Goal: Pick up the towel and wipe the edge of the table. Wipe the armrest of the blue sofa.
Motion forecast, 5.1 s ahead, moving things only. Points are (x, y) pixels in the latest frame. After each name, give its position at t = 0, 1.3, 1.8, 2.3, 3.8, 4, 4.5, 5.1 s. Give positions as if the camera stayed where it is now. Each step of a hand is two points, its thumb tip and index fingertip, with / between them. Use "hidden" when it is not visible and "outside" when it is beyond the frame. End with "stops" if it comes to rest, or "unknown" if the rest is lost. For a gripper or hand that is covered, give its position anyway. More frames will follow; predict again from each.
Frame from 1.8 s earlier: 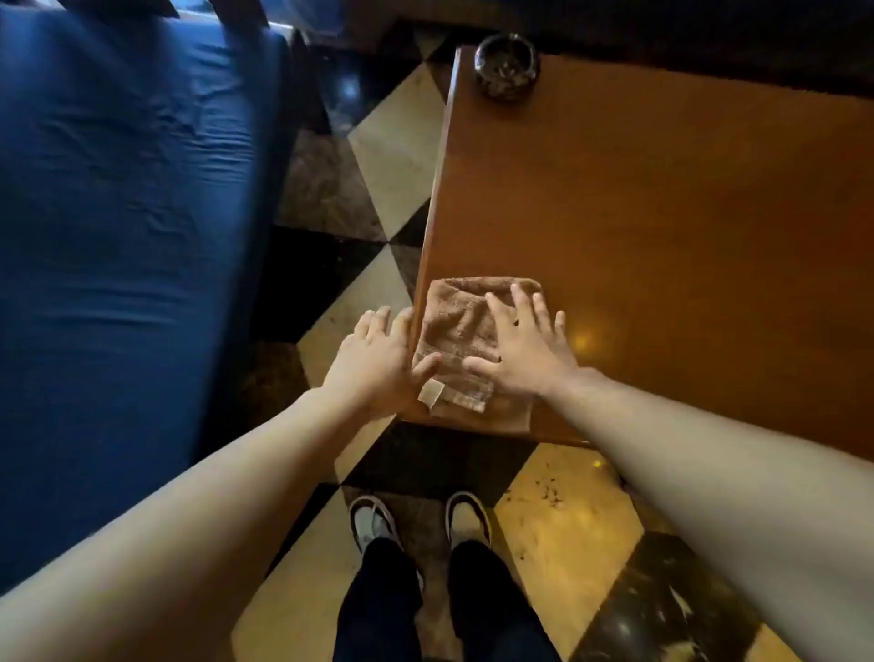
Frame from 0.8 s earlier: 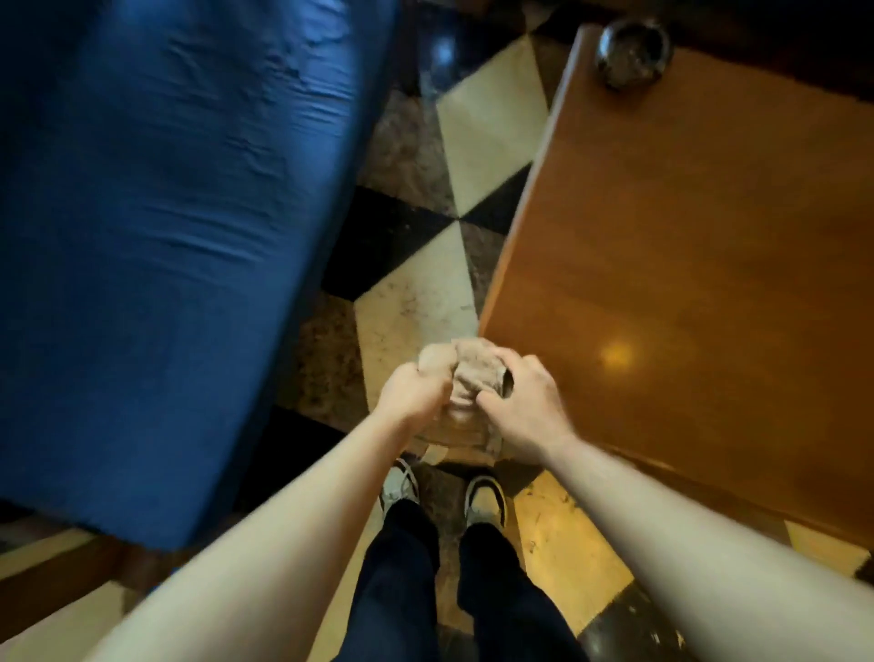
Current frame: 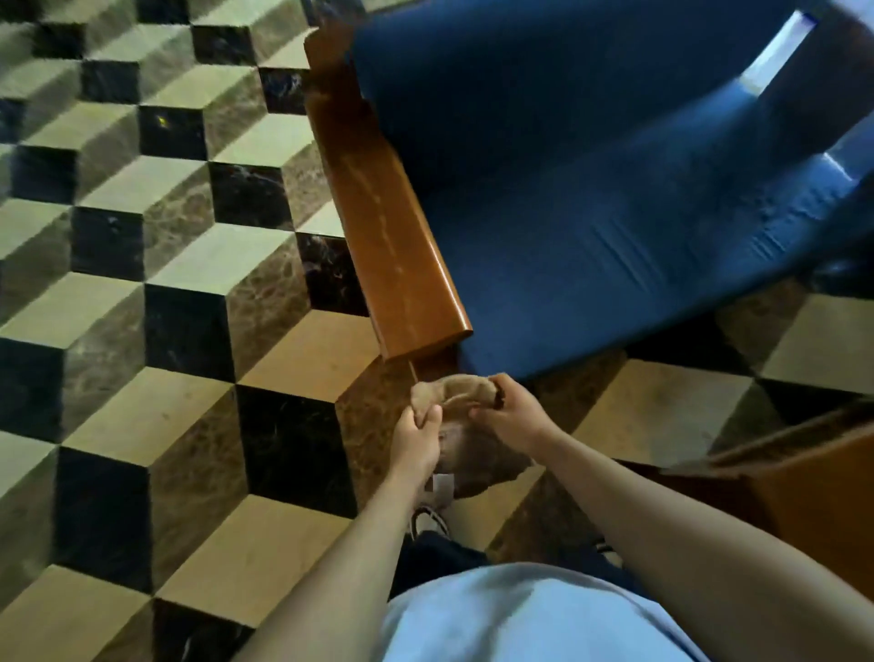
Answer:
tan towel with white tag: (467, 430) (457, 316) (411, 319) (454, 304) (413, 236) (405, 208) (387, 187) (362, 151)
left hand: (436, 402)/(421, 403) (389, 258)/(400, 251) (444, 240)/(445, 247) (444, 236)/(441, 245) (425, 177)/(419, 186) (403, 160)/(412, 167) (322, 129)/(331, 127) (337, 111)/(329, 112)
right hand: (471, 412)/(476, 393) (460, 282)/(482, 311) (386, 304)/(425, 307) (454, 258)/(471, 285) (418, 198)/(444, 219) (398, 176)/(423, 188) (380, 151)/(412, 161) (323, 153)/(347, 132)

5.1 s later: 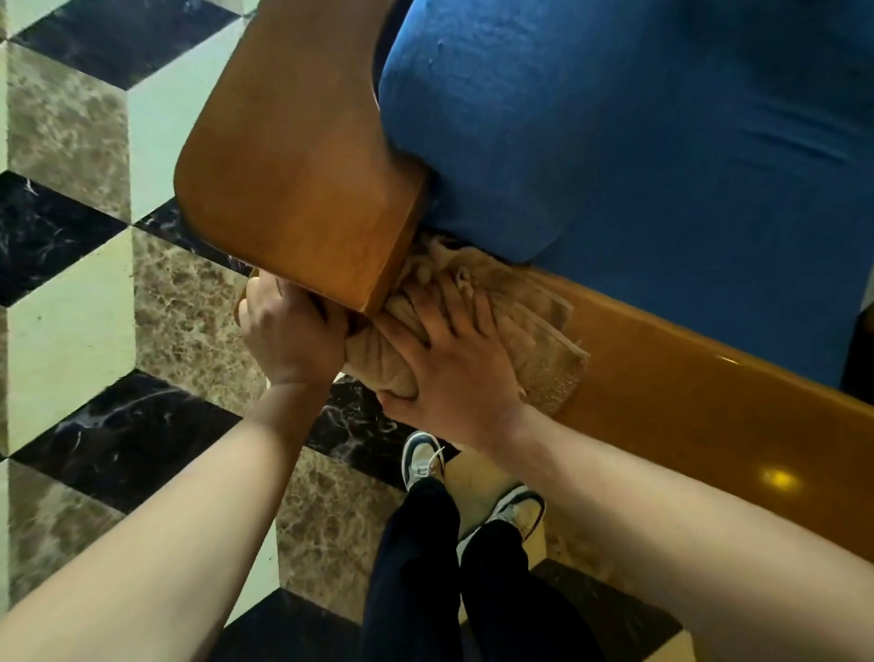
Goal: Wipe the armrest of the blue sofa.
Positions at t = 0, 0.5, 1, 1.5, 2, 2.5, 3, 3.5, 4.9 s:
tan towel with white tag: (467, 328) (615, 361) (541, 375) (718, 458) (638, 421) outside (623, 337) (541, 407) outside
left hand: (322, 291)/(299, 301) (323, 286)/(303, 301) (387, 353)/(380, 326) (444, 390)/(466, 309) (479, 371)/(476, 310) (696, 470)/(711, 416) (453, 369)/(458, 324) (444, 419)/(432, 377) outside
right hand: (395, 392)/(391, 313) (544, 307)/(586, 281) (449, 391)/(481, 328) (621, 496)/(665, 420) (587, 478)/(617, 402) outside (541, 282)/(566, 268) (457, 434)/(464, 391) outside

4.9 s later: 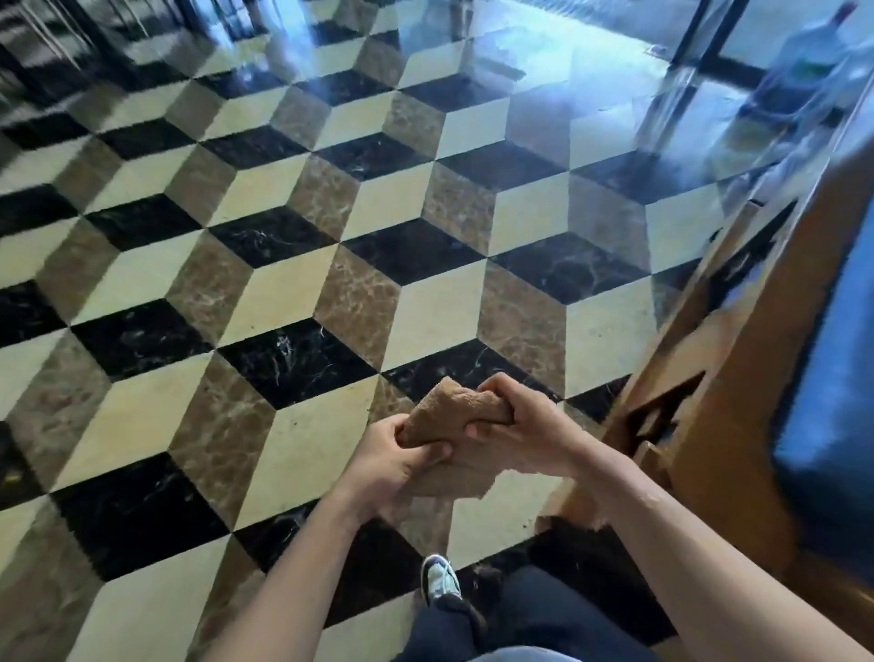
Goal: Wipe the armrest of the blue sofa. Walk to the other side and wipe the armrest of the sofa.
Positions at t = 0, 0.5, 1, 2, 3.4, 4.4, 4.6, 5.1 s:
tan towel with white tag: (451, 437) (537, 205) (665, 61) outside outside outside outside outside
left hand: (452, 453)/(437, 429) (537, 192)/(536, 180) (640, 82)/(635, 84) outside outside outside outside outside
right hand: (467, 430)/(476, 400) (545, 186)/(545, 193) (688, 41)/(687, 42) outside outside outside outside outside

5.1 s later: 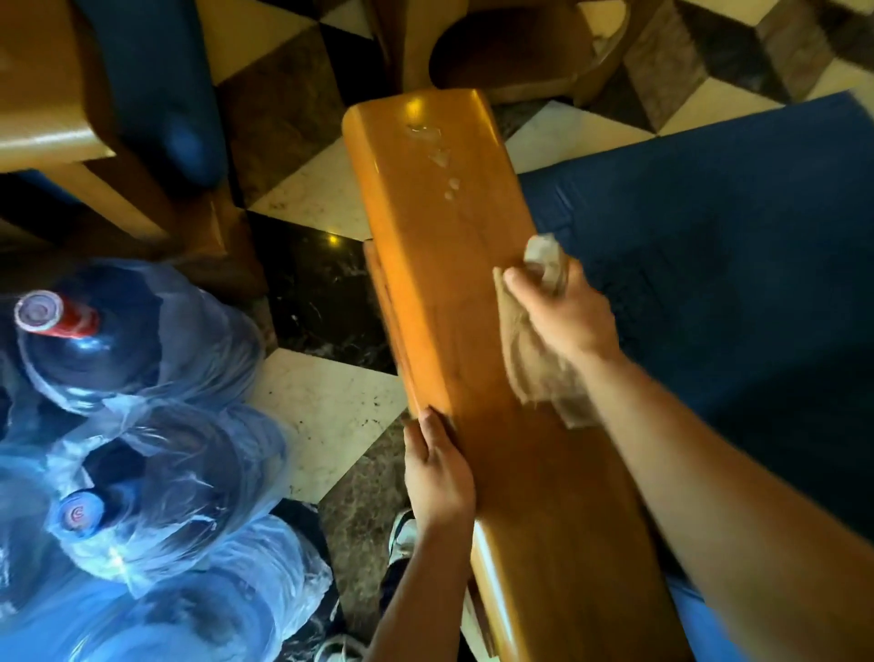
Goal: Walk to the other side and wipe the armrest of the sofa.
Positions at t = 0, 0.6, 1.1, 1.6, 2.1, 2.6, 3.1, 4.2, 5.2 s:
tan towel with white tag: (544, 334) (479, 368) (510, 317) (432, 117) (450, 220) (507, 190) (598, 508) (264, 71) outside
left hand: (421, 410)/(448, 422) (437, 492)/(472, 500) (402, 358)/(430, 367) (352, 251)/(396, 270) (361, 298)/(400, 308) (383, 255)/(385, 260) (444, 489)/(461, 495) outside/(229, 27) outside
right hand: (504, 260)/(534, 259) (402, 400)/(396, 313) (421, 304)/(498, 244) (347, 117)/(384, 117) (409, 311)/(396, 272) (471, 148)/(508, 155) (505, 511)/(549, 452) (202, 67)/(206, 22) outside

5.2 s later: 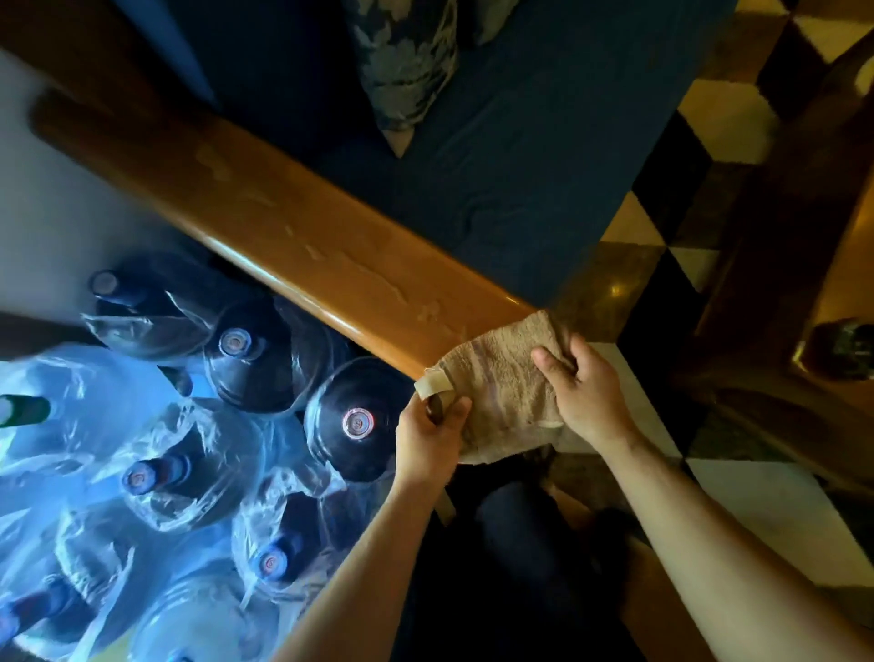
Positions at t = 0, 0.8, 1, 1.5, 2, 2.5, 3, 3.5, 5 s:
tan towel with white tag: (497, 388) (459, 311) (410, 272) (472, 358) (352, 293) (365, 238) (322, 238) (287, 225) (242, 199)
left hand: (466, 402)/(458, 392) (400, 360)/(401, 368) (361, 353)/(381, 360) (358, 390)/(392, 383) (328, 376)/(360, 366) (298, 320)/(334, 323) (283, 330)/(322, 319) (289, 331)/(321, 314) (283, 309)/(289, 302)
right hand: (532, 349)/(532, 340) (420, 291)/(441, 251) (372, 246)/(388, 227) (452, 426)/(423, 351) (337, 348)/(322, 277) (330, 207)/(369, 200) (292, 239)/(267, 191) (267, 235)/(243, 189) (230, 206)/(203, 183)

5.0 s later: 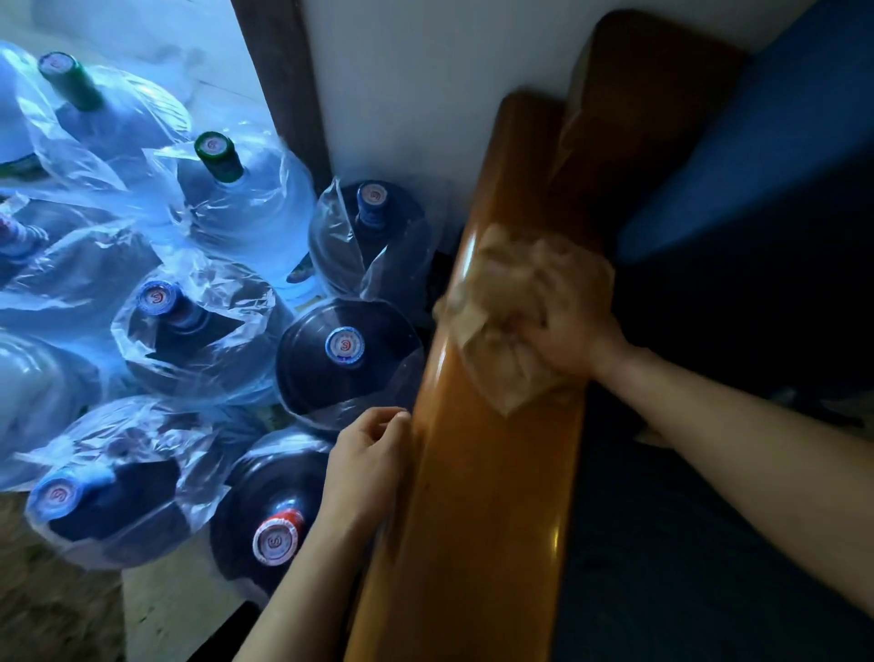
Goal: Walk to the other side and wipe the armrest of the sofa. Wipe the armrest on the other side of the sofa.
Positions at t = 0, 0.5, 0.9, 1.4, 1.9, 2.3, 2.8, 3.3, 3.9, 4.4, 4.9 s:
tan towel with white tag: (519, 314) (471, 438) (386, 602) (472, 595) outside outside outside outside outside outside outside
left hand: (401, 415)/(413, 414) (352, 539)/(370, 545) outside outside outside outside outside unknown
right hand: (506, 308)/(520, 266) (427, 455)/(420, 375) outside/(355, 594) (447, 604)/(477, 517) outside outside outside unknown

